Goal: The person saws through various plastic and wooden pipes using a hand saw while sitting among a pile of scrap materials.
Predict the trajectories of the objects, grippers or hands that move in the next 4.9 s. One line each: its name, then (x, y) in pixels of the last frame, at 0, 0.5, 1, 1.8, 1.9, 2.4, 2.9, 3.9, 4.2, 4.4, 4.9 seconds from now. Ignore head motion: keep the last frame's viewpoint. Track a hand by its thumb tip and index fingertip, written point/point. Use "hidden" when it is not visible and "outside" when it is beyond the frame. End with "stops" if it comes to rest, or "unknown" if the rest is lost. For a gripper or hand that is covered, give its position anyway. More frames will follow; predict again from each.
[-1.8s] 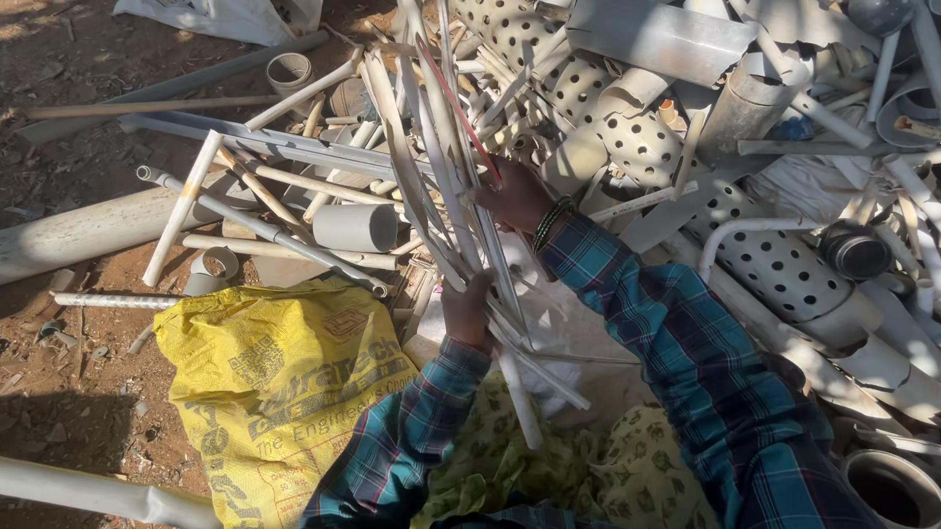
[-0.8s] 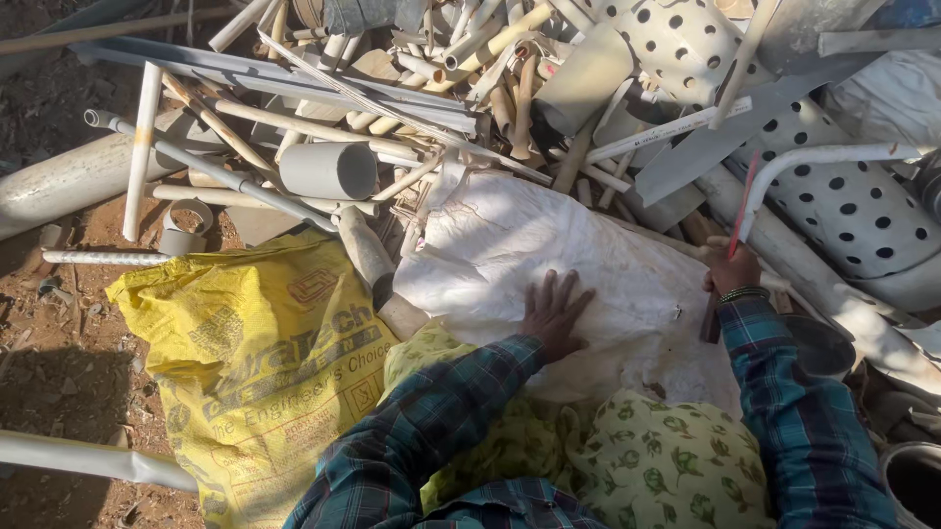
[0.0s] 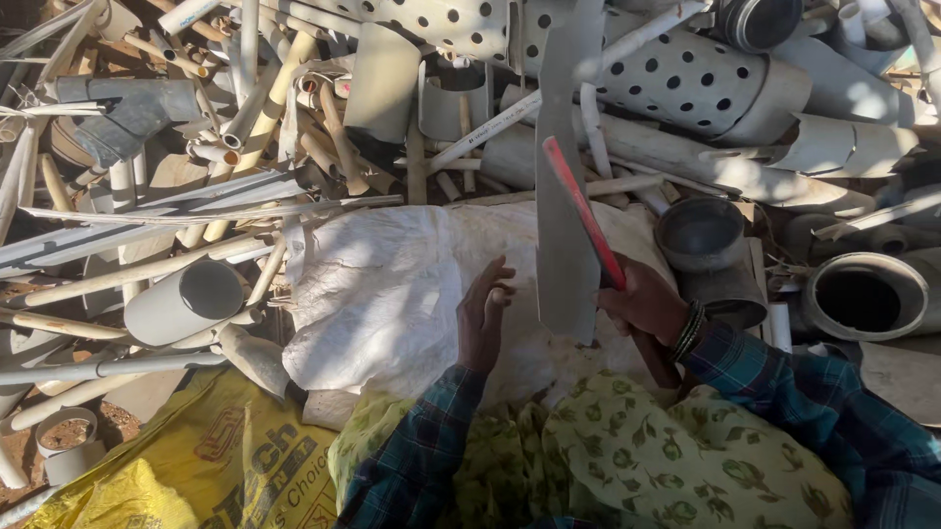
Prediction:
red saw blade with brown handle: (591, 228) (669, 224) (757, 198) (258, 216) (364, 271) (737, 226) (836, 275) outside (898, 148) (896, 158) hidden
long flat grey plastic shard: (566, 184) (522, 211) (577, 234) outside hidden hidden hidden hidden hidden hidden hidden
grey tee pipe fitting: (710, 262) (721, 221) (705, 283) (161, 91) (70, 60) hidden hidden hidden hidden hidden hidden
large grey elbow fitting with cap: (875, 297) (875, 297) (875, 297) (875, 297) (875, 297) (875, 297) outside (861, 209) (829, 207) (819, 208) (544, 148)
left hand: (500, 292)/(499, 263) (522, 309)/(521, 303) (570, 336)/(576, 320) (251, 220)/(226, 189) (382, 251)/(376, 220) (576, 326)/(587, 310) (616, 330)/(628, 320) (614, 353)/(631, 340) (618, 353)/(633, 340) (624, 356)/(639, 342) (435, 262)/(512, 225)
right hand: (597, 291)/(589, 257) (690, 267)/(695, 243) (733, 267)/(752, 242) (292, 218)/(272, 205) (426, 294)/(412, 280) (742, 258)/(745, 250) (888, 272)/(890, 265) (926, 217)/(928, 215) (883, 215)/(888, 199) (889, 226)/(896, 209) (594, 188)/(605, 167)

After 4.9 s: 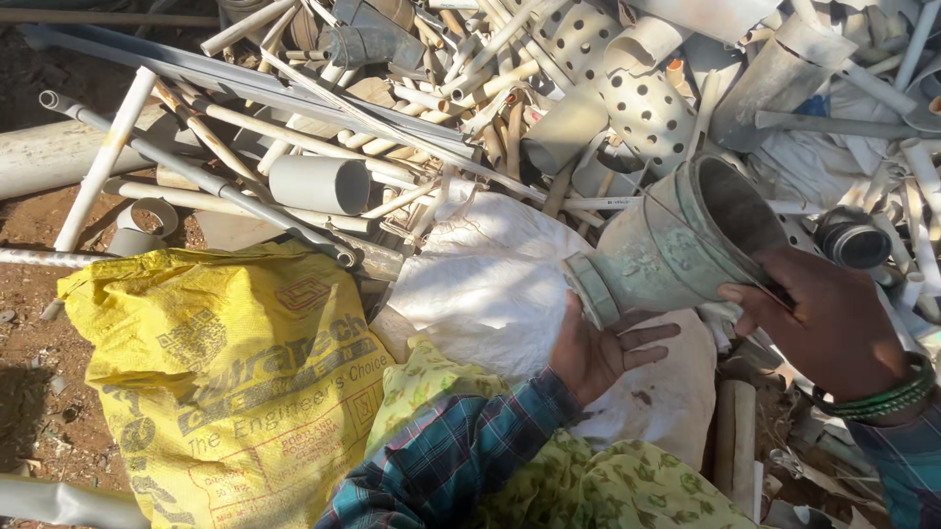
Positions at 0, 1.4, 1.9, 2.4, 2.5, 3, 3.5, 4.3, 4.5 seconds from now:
red saw blade with brown handle: hidden (864, 366) (735, 396) (793, 355) (786, 346) (815, 348) (808, 335) (579, 23) outside
large grey elbow fitting with cap: (679, 247) (445, 55) stops
short cracked off-white pipe: (735, 441) (735, 441) (776, 407) (762, 345) (754, 335) (800, 359) (741, 377) (510, 70) outside
wide broken off-white pipe: outside outside outside outside outside outside outside (600, 74) (500, 1)
left hand: (570, 284)/(644, 288) (633, 365)/(643, 359) (699, 429)/(707, 428) (721, 395)/(701, 368) (702, 381)/(694, 366) (731, 343)/(748, 295) (694, 341)/(692, 316) (512, 86)/(490, 59) (443, 37)/outside
right hand: (740, 293)/(753, 283) (826, 391)/(823, 390) (721, 440)/(769, 427) (763, 382)/(771, 378) (762, 377)/(781, 374) (812, 384)/(829, 376) (835, 351)/(840, 344) (609, 66)/(626, 40) outside

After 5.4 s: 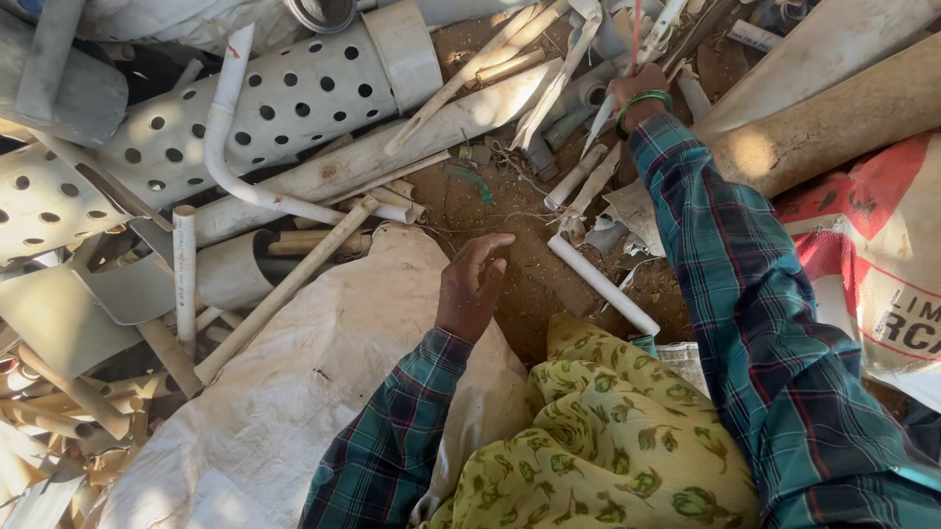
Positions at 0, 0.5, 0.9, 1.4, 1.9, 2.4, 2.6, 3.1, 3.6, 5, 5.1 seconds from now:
red saw blade with brown handle: (637, 37) (481, 180) (470, 187) (570, 40) (528, 94) (539, 70) (516, 96) (478, 84) (517, 42) (608, 44) (591, 56)
thin narrow white strip: (632, 73) (550, 99) (516, 101) (464, 143) (404, 144) (446, 68) stops
small grey pipe with tee and elbow: (581, 106) (581, 106) (581, 106) (547, 114) (543, 182) (466, 209) (461, 206) (481, 211) (474, 182) (504, 167) (502, 165)
short greenish-grey pipe: hidden hidden hidden hidden hidden (595, 96) (603, 86) (554, 142) (500, 204) (521, 219) (520, 218)
curled beige plastic strip: hidden (639, 25) (639, 25) (639, 25) (639, 25) (639, 25) (639, 25) (639, 25) (639, 25) (585, 155) (596, 160)
left hand: (499, 260)/(504, 237) (489, 191)/(490, 171) (455, 198)/(453, 165) (455, 177)/(456, 181) (349, 172)/(291, 147) (482, 222)/(476, 215) (473, 219)/(471, 217) (474, 208)/(464, 196) (496, 221)/(474, 205) (532, 240)/(517, 208) (532, 240)/(516, 207)
right hand: (597, 70)/(615, 70) (526, 225)/(527, 198) (514, 212)/(502, 189) (577, 97)/(604, 64) (574, 140)/(578, 107) (561, 120)/(577, 86) (541, 131)/(562, 99) (527, 123)/(537, 119) (549, 79)/(550, 68) (606, 86)/(620, 84) (601, 99)/(620, 93)

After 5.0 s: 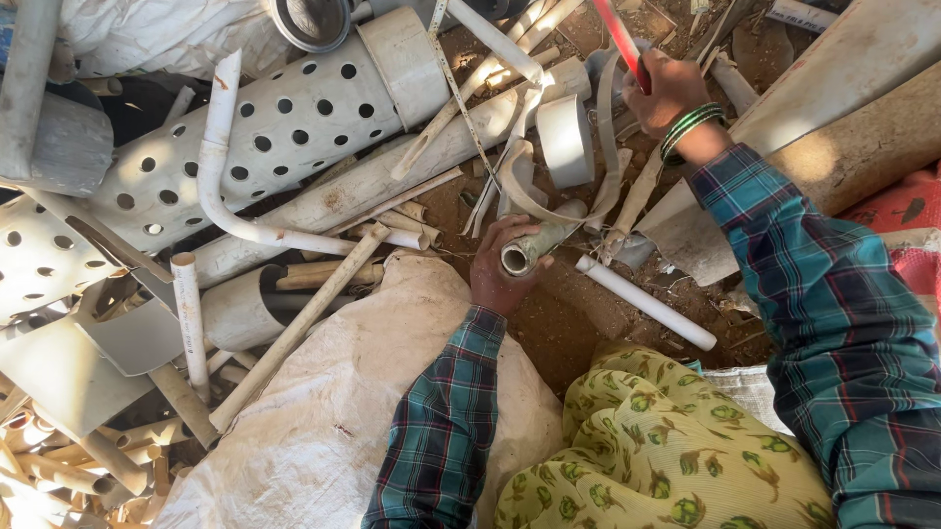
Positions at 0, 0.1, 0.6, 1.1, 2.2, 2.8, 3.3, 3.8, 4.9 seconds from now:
red saw blade with brown handle: (622, 40) (601, 51) (610, 43) (573, 52) (546, 164) outside outside (606, 79) (609, 155)
small grey pipe with tee and elbow: (518, 184) (516, 180) (521, 191) (527, 192) (502, 195) hidden hidden hidden hidden
short greenish-grey pipe: (541, 240) (539, 238) (546, 242) (547, 253) (528, 252) outside hidden hidden hidden
curled beige plastic strip: (603, 162) (614, 163) (665, 162) (534, 230) (565, 303) outside outside hidden hidden
wide grey pipe ring: (565, 141) (565, 141) (565, 141) (565, 141) (577, 153) outside hidden hidden hidden
left hand: (554, 260)/(535, 227) (553, 260)/(534, 227) (557, 264)/(540, 235) (557, 274)/(546, 240) (544, 263)/(520, 232) outside outside (498, 332)/(509, 298) (522, 288)/(528, 269)
right hand: (621, 85)/(636, 81) (615, 97)/(635, 89) (612, 90)/(620, 74) (591, 85)/(605, 89) (592, 211)/(582, 165) (97, 509)/outside outside (605, 122)/(623, 117) (649, 179)/(640, 158)

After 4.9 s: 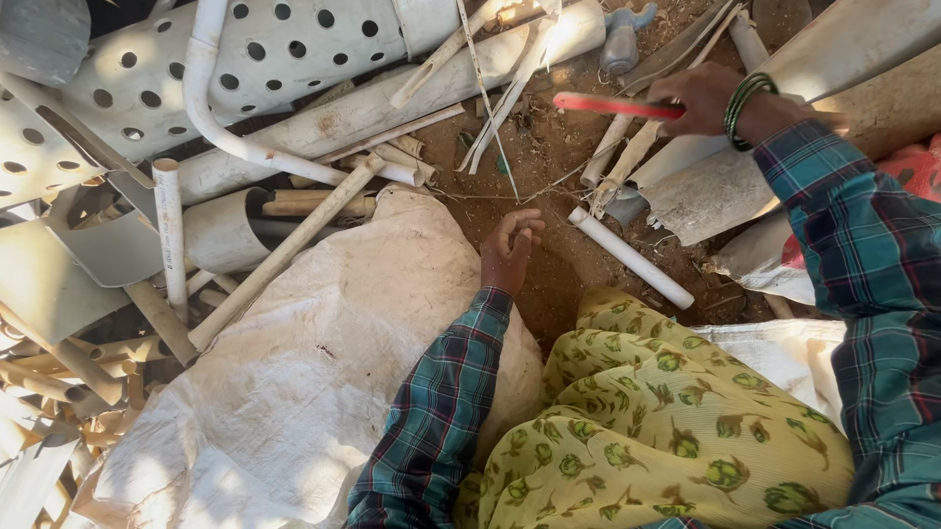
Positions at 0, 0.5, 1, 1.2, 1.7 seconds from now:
red saw blade with brown handle: (625, 106) (609, 153) (597, 30) (500, 22) (569, 6)
thin narrow white strip: (487, 103) (487, 103) (559, 81) (432, 77) (432, 77)
jagged beige plastic sliver: (625, 162) (624, 171) (564, 62) (513, 74) (485, 187)
left hand: (527, 231)/(534, 213) (528, 230)/(539, 228) (526, 225)/(537, 219) (525, 218)/(516, 198) (482, 208)/(472, 203)
right hand: (662, 135)/(656, 112) (650, 152)/(623, 146) (621, 67)/(632, 47) (547, 76)/(545, 64) (580, 55)/(594, 32)

